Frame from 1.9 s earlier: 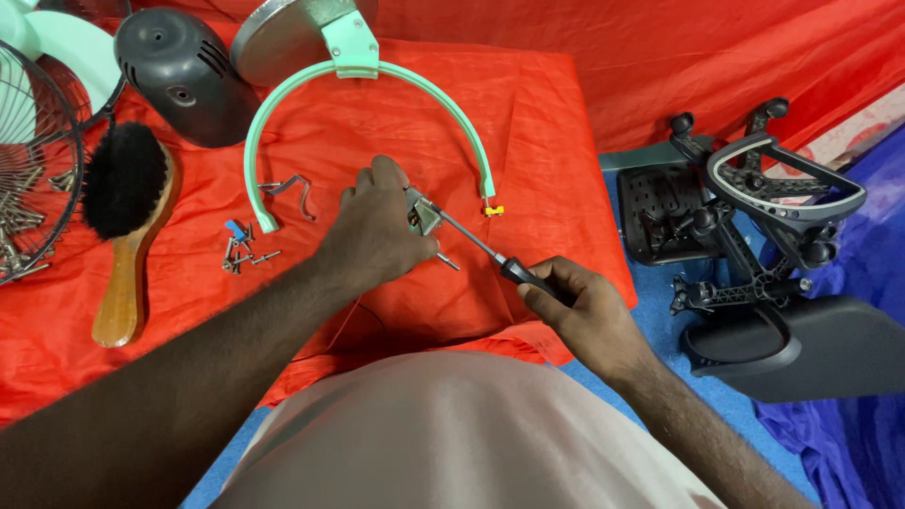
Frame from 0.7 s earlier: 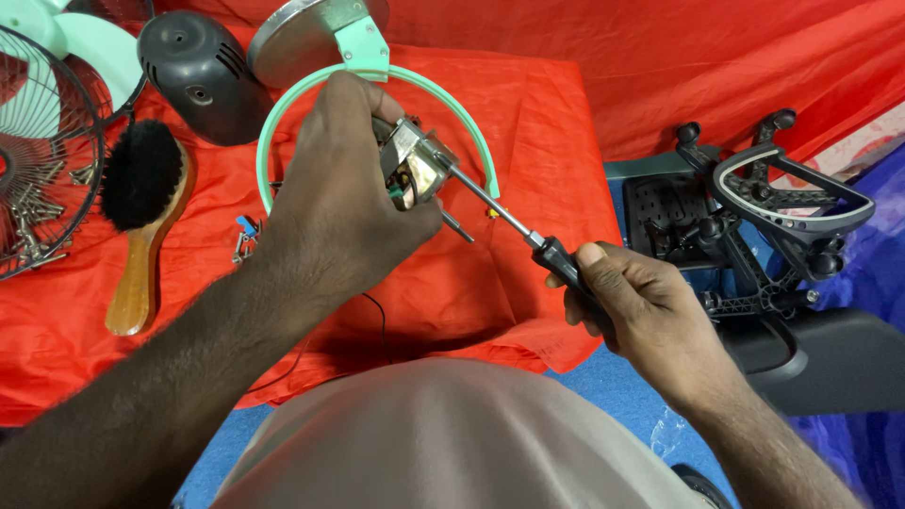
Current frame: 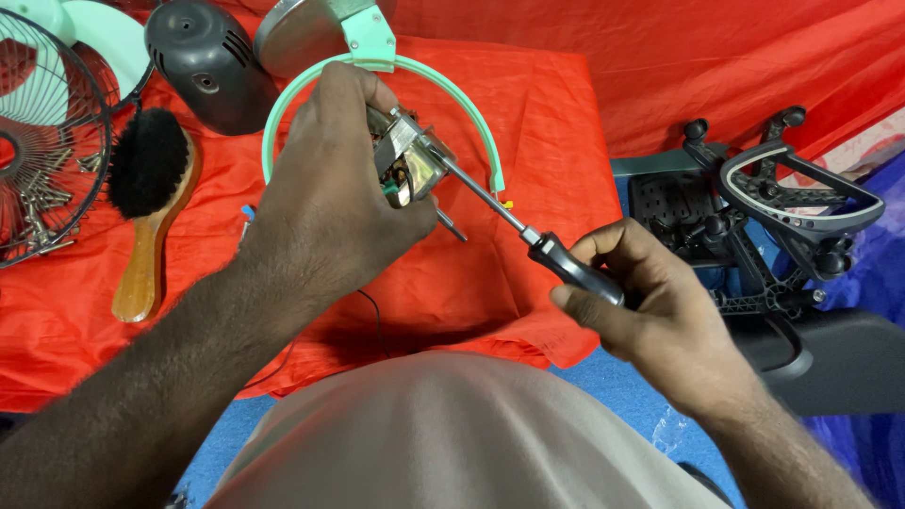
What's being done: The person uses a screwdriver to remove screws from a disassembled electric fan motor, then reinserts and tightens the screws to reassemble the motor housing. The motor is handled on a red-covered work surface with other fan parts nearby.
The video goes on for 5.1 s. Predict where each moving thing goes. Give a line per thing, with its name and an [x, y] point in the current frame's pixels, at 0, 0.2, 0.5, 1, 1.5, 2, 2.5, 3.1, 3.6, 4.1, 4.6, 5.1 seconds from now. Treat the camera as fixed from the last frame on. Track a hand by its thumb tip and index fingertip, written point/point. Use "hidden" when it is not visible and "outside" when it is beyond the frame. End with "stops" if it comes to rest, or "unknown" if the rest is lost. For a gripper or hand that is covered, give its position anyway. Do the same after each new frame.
metal fan motor: [402, 163] [403, 164] [401, 163] [398, 164] [394, 160] [394, 162] [390, 159] [364, 156] [353, 162] [351, 171] [351, 170] [359, 173]
black-handled screwdriver: [534, 240] [540, 236] [536, 239] [537, 239] [538, 232] [538, 230] [534, 223] [503, 205] [492, 197] [488, 201] [487, 204] [499, 201]
left hand: [421, 197]/[381, 117] [422, 202]/[385, 124] [420, 200]/[383, 123] [423, 203]/[382, 124] [422, 195]/[382, 119] [424, 198]/[381, 126] [421, 192]/[374, 122] [395, 182]/[345, 124] [385, 182]/[333, 130] [381, 187]/[334, 147] [388, 180]/[333, 135] [388, 190]/[340, 143]
right hand: [563, 298]/[574, 279] [589, 266]/[580, 291] [558, 294]/[576, 275] [572, 296]/[583, 276] [589, 286]/[586, 280] [581, 283]/[576, 277] [584, 275]/[585, 287] [562, 241]/[552, 266] [544, 230]/[544, 247] [543, 227]/[549, 251] [533, 236]/[546, 262] [551, 209]/[557, 241]

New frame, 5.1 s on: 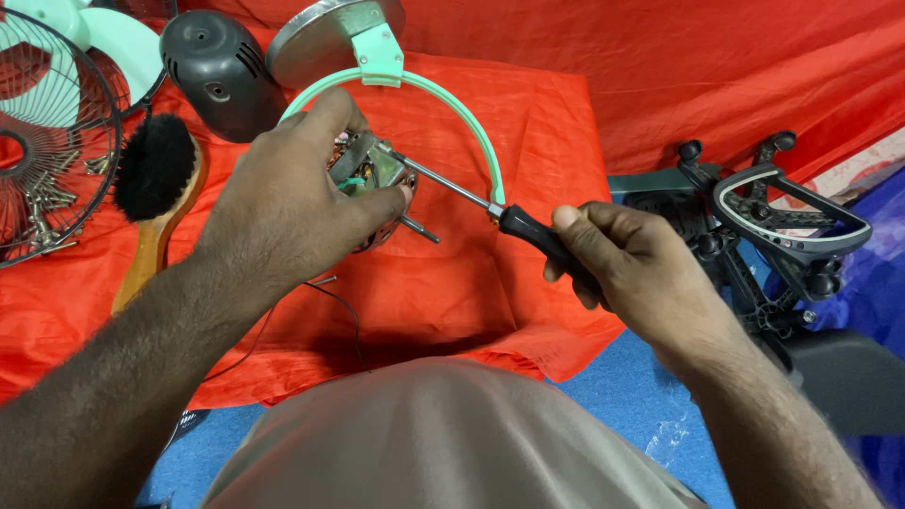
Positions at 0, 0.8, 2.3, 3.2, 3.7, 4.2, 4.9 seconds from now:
metal fan motor: [366, 182] [356, 191] [345, 178] [344, 195] [364, 206] [377, 222] [373, 221]
black-handled screwdriver: [501, 213] [488, 222] [475, 212] [476, 227] [477, 234] [479, 233] [420, 169]
left hand: [394, 199]/[349, 153] [384, 211]/[341, 170] [377, 195]/[324, 140] [377, 216]/[327, 176] [391, 225]/[348, 187] [409, 230]/[367, 192] [376, 210]/[351, 187]
right hand: [552, 222]/[557, 253] [535, 265]/[545, 265] [516, 275]/[533, 247] [507, 276]/[526, 252] [518, 272]/[526, 265] [522, 265]/[533, 253] [464, 186]/[490, 135]

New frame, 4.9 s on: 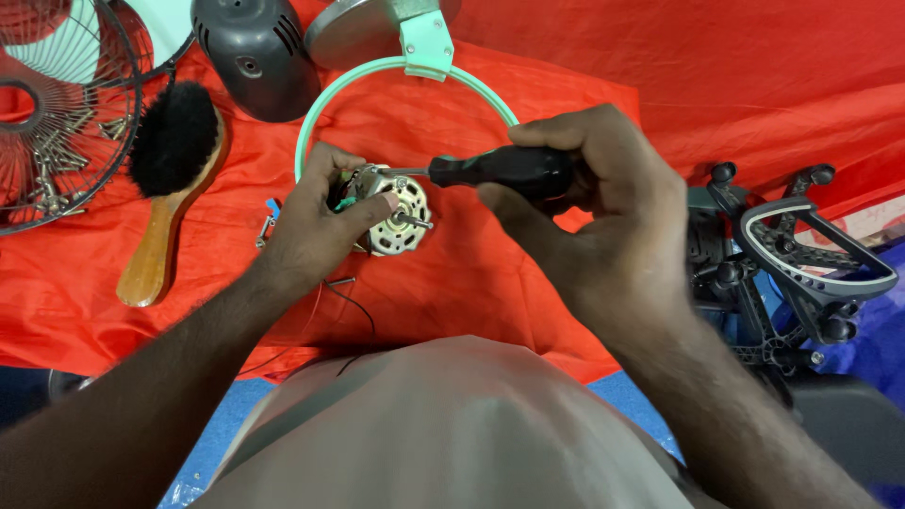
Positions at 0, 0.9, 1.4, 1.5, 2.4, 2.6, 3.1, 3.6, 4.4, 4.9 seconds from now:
black-handled screwdriver: [450, 171] [443, 152] [438, 167] [430, 166] [431, 166] [432, 164] [435, 162] [433, 165] [433, 170] [432, 174]
left hand: [390, 201]/[366, 174] [384, 195]/[362, 171] [385, 196]/[360, 168] [384, 198]/[359, 169] [389, 198]/[373, 158] [389, 198]/[371, 161] [390, 196]/[372, 160] [389, 197]/[370, 156] [389, 202]/[372, 159] [386, 203]/[370, 164]
right hand: [494, 195]/[530, 144] [488, 169]/[507, 107] [480, 171]/[485, 126] [480, 196]/[477, 129] [473, 189]/[478, 142] [476, 182]/[492, 121] [493, 187]/[493, 121] [479, 191]/[480, 136] [483, 189]/[523, 152] [481, 189]/[498, 142]

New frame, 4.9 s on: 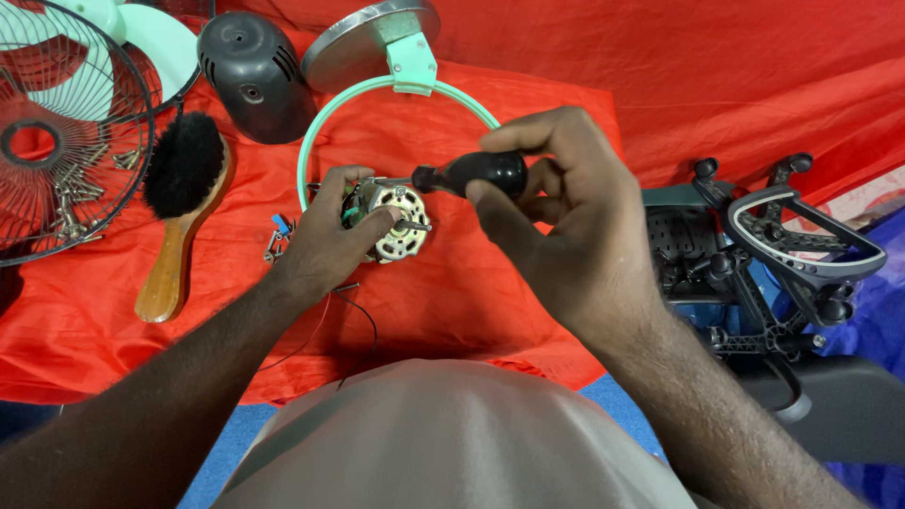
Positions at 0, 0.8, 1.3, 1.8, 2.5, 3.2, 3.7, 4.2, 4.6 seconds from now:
black-handled screwdriver: [433, 178] [445, 174] [447, 178] [455, 177] [451, 176] [449, 182] [439, 185] [441, 172] [442, 166]
right hand: [478, 189]/[492, 145] [492, 180]/[504, 139] [481, 191]/[506, 144] [491, 203]/[499, 142] [505, 196]/[504, 144] [490, 174]/[496, 165] [487, 209]/[489, 176] [491, 187]/[489, 154] [493, 175]/[483, 142]

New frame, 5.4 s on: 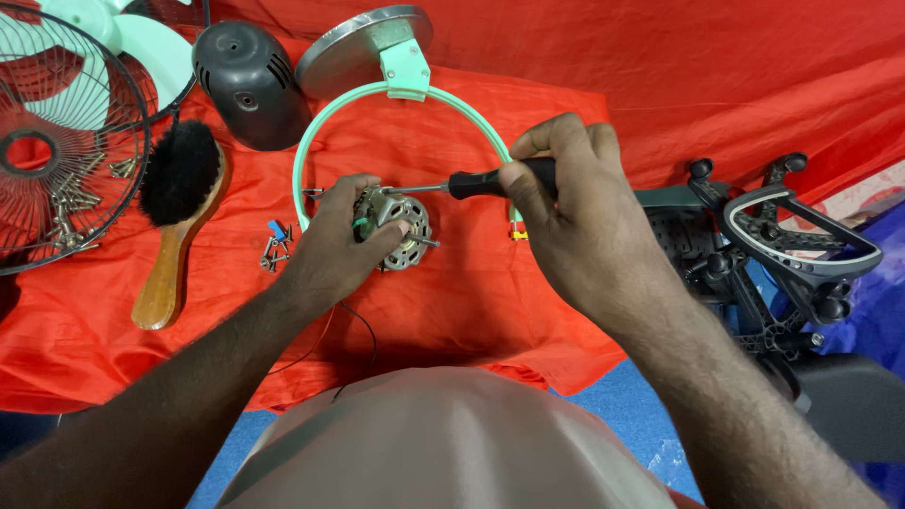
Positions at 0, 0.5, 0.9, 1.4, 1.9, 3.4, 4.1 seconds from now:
black-handled screwdriver: [462, 185] [452, 188] [455, 190] [461, 197] [467, 198] [467, 214] [464, 214]
right hand: [513, 181]/[527, 157] [470, 198]/[499, 130] [477, 194]/[519, 170] [482, 202]/[511, 159] [499, 210]/[522, 182] [496, 255]/[531, 207] [510, 215]/[532, 234]

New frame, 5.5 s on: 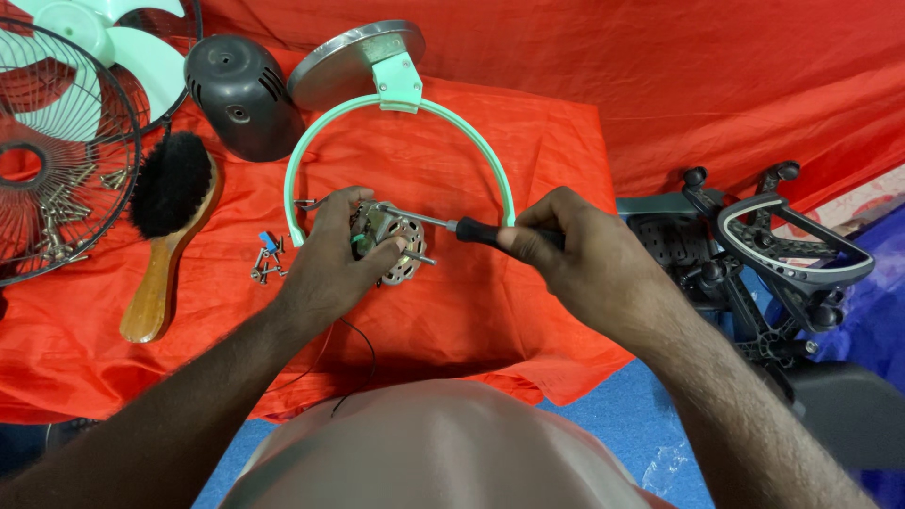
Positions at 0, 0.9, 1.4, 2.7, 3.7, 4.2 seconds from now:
black-handled screwdriver: [465, 229] [466, 227] [466, 231] [466, 234] [481, 247] [489, 252]
left hand: [401, 245]/[367, 197] [402, 240]/[365, 195] [404, 239]/[372, 196] [405, 240]/[375, 202] [409, 256]/[377, 200] [417, 259]/[387, 198]
right hand: [510, 249]/[538, 243] [507, 250]/[534, 240] [519, 242]/[531, 246] [517, 257]/[543, 281] [512, 266]/[533, 266] [509, 266]/[527, 271]

